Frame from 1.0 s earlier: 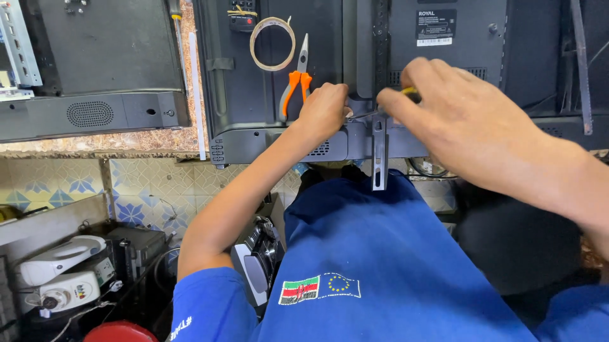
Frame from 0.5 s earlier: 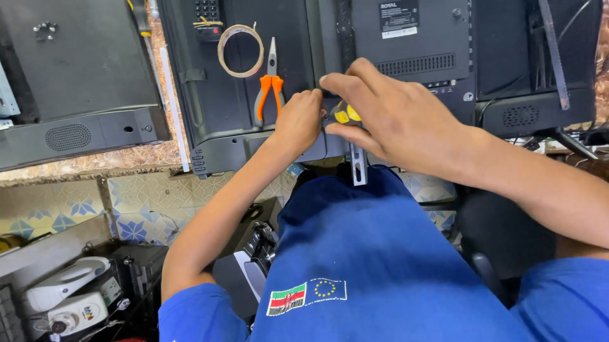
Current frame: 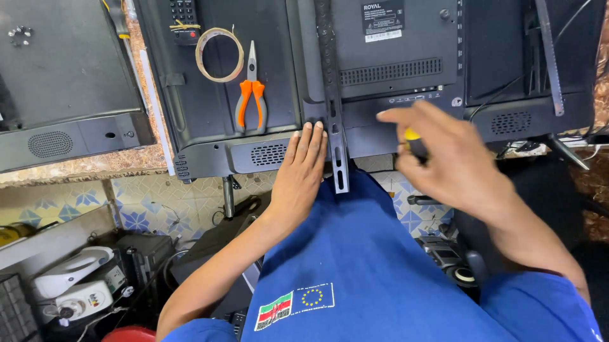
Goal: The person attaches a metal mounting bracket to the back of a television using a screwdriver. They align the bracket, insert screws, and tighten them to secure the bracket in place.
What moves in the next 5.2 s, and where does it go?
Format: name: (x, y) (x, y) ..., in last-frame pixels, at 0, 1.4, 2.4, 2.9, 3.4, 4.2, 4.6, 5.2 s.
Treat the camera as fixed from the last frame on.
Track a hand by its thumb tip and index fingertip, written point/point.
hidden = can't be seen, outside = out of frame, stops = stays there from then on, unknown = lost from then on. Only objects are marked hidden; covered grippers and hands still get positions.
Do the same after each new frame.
yellow and black screwdriver: (414, 144) hidden (362, 142) (369, 137) (374, 141) (477, 102) (470, 79) (479, 36)
left hand: (312, 167)/(324, 134) (313, 146)/(328, 125) (318, 171)/(325, 119) (321, 168)/(328, 118) (321, 168)/(327, 122) (415, 91)/(419, 59) (423, 90)/(427, 39) (424, 82)/(421, 37)
right hand: (405, 147)/(382, 118) (364, 157)/(341, 134) (364, 144)/(352, 110) (365, 142)/(365, 104) (372, 145)/(374, 102) (475, 103)/(471, 71) (472, 80)/(461, 46) (463, 38)/(461, 14)

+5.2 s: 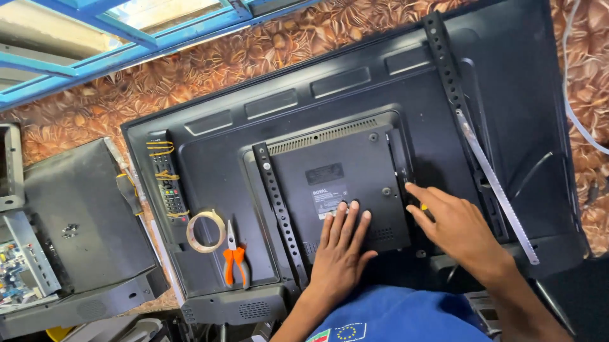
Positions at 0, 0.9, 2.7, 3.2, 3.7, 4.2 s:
yellow and black screwdriver: (424, 208) (382, 176) outside outside outside outside
left hand: (377, 252)/(368, 215) (379, 250)/(367, 211) (363, 256)/(362, 218) (355, 243)/(351, 215) (356, 240)/(350, 211) (360, 243)/(357, 214)
right hand: (408, 212)/(406, 182) (368, 180)/(359, 141) outside outside outside outside

